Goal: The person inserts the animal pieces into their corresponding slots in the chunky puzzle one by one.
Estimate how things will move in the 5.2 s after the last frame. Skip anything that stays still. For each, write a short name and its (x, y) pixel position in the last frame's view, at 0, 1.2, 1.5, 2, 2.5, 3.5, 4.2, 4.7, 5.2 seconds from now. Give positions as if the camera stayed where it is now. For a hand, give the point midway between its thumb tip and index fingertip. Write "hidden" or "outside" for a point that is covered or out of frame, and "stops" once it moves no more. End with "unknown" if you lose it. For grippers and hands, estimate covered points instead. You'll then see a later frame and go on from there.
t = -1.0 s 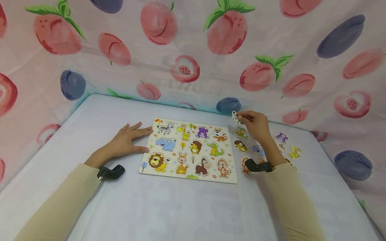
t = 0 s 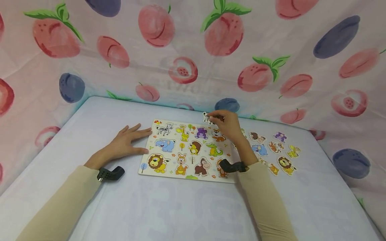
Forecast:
zebra puzzle piece: (207, 118) (182, 120) (177, 121) (168, 123) (162, 126) stops
right hand: (210, 117) (184, 119) (179, 120) (170, 121) (165, 122) (162, 126) stops

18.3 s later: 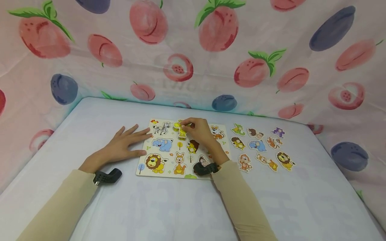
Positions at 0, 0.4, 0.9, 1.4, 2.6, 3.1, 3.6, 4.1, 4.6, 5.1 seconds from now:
right hand: (182, 126) (181, 128) (181, 129) (181, 129) (182, 128) (182, 129) (184, 125) (198, 120) (216, 117) (232, 114)

